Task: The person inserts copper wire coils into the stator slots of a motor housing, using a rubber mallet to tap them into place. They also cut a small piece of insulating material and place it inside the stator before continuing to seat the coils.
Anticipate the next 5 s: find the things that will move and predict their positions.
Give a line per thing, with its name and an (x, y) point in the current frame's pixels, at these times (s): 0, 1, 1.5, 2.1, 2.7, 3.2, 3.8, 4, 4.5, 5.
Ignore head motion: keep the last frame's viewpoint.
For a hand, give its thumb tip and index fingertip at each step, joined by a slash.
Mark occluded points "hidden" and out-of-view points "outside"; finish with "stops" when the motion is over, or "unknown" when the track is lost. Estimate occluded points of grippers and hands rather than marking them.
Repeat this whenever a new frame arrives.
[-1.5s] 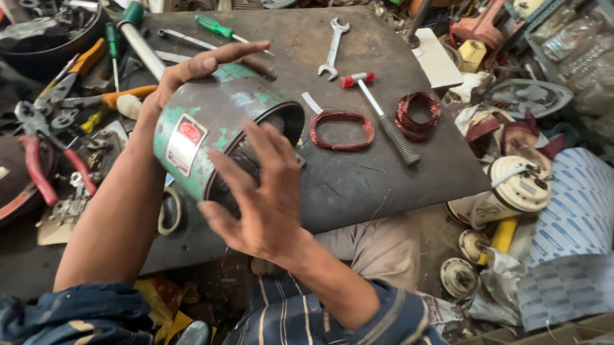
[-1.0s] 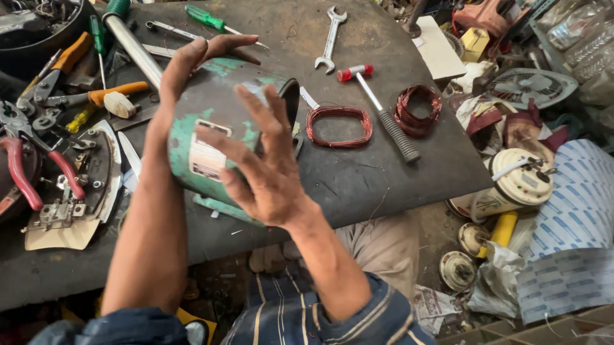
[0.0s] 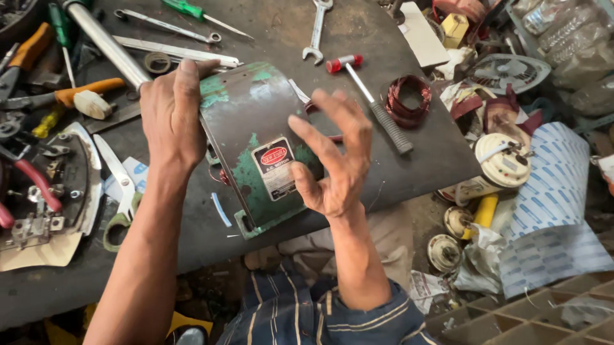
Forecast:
green motor housing with stator: (261, 144) (284, 127) (296, 128) (301, 129) (300, 128) (304, 129) (301, 128) (301, 128) (299, 125) (302, 122)
left hand: (186, 64)/(214, 63) (254, 168)/(203, 118) (275, 208)/(283, 150) (252, 205)/(274, 145) (254, 209)/(273, 139) (271, 199)/(277, 144) (273, 207)/(279, 146) (275, 207)/(277, 141) (279, 202)/(271, 134) (281, 204)/(277, 135)
right hand: (291, 163)/(295, 121) (326, 177)/(339, 114) (293, 212)/(299, 185) (275, 204)/(272, 190) (272, 203)/(281, 201) (284, 199)/(293, 178) (292, 191)/(288, 177) (292, 191)/(288, 177) (289, 192)/(288, 181) (280, 189)/(285, 179)

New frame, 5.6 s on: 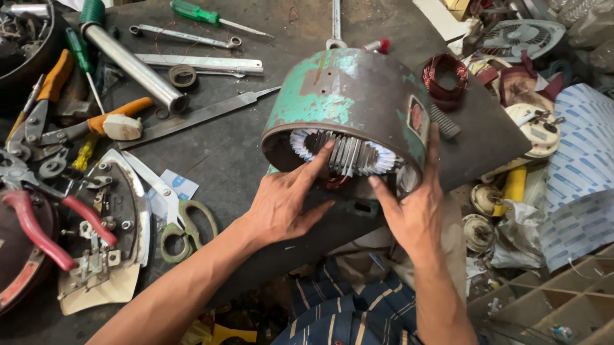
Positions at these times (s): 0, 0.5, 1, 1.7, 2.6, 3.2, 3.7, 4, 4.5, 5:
green motor housing with stator: (347, 121) (363, 98) (353, 105) (358, 101) (355, 90) stops
left hand: (327, 208)/(325, 140) (347, 206)/(345, 129) (348, 200)/(351, 132) (348, 190)/(349, 130) (360, 167)/(337, 104) (354, 163)/(340, 93) (346, 156)/(359, 96) (347, 159)/(358, 96) (355, 166)/(347, 95) (353, 165)/(347, 95)
right hand: (375, 177)/(439, 128) (400, 136)/(430, 68) (401, 106)/(399, 87) (445, 150)/(448, 142) (358, 157)/(368, 141) (355, 152)/(361, 137) (355, 143)/(366, 127) (361, 155)/(369, 125) (360, 155)/(356, 119) (365, 153)/(362, 131)

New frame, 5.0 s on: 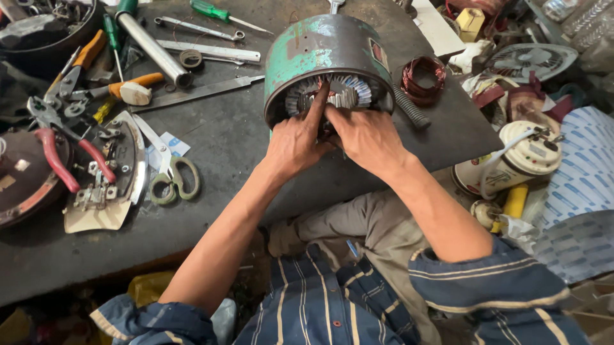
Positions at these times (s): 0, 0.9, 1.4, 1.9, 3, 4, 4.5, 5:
green motor housing with stator: (329, 75) (328, 76) (330, 77) (332, 76) (331, 77) (330, 78) (330, 81) (329, 87)
left hand: (327, 147)/(321, 80) (323, 150)/(323, 86) (320, 149)/(322, 86) (330, 148)/(318, 83) (326, 148)/(306, 94) (327, 151)/(310, 99) (314, 139)/(258, 102) (317, 142)/(255, 103)
right hand: (334, 133)/(331, 112) (328, 139)/(332, 119) (333, 138)/(333, 121) (342, 128)/(342, 129) (332, 134)/(328, 128) (332, 128)/(330, 124) (327, 143)/(329, 135) (333, 145)/(324, 140)

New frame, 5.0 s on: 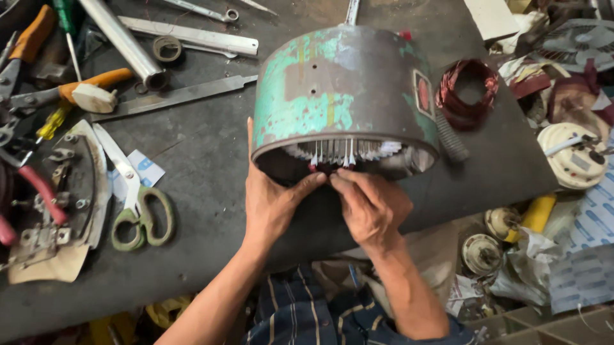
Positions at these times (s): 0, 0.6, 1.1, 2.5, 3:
green motor housing with stator: (345, 105) (341, 102) (339, 100) (339, 94) (340, 95)
red-headed mallet: (449, 137) (449, 137) hidden (376, 207) (380, 212)
left hand: (324, 178)/(247, 119) (323, 173)/(263, 119) (325, 167)/(251, 118) (325, 162)/(243, 124) (322, 162)/(238, 122)
right hand: (344, 180)/(333, 177) (457, 158)/(460, 142) (434, 118)/(426, 83) (393, 248)/(397, 220) (396, 251)/(391, 221)

